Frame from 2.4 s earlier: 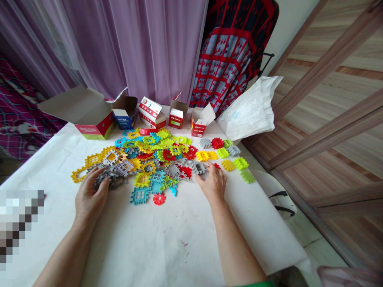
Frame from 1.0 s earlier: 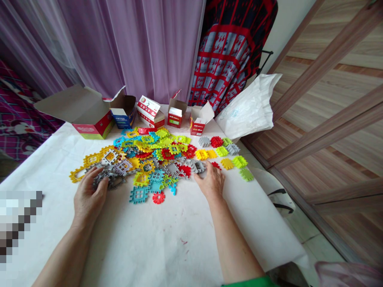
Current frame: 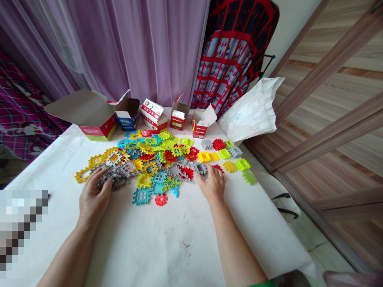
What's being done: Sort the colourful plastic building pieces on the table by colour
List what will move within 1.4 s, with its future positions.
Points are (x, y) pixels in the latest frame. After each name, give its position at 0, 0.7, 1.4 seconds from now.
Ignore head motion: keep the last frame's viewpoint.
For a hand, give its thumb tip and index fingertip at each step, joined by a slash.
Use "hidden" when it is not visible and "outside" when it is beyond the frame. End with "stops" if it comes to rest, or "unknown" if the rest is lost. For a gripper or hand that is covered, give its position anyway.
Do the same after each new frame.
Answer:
right hand: (199, 173)/(204, 165) (200, 173)/(204, 166) (185, 178)/(179, 178)

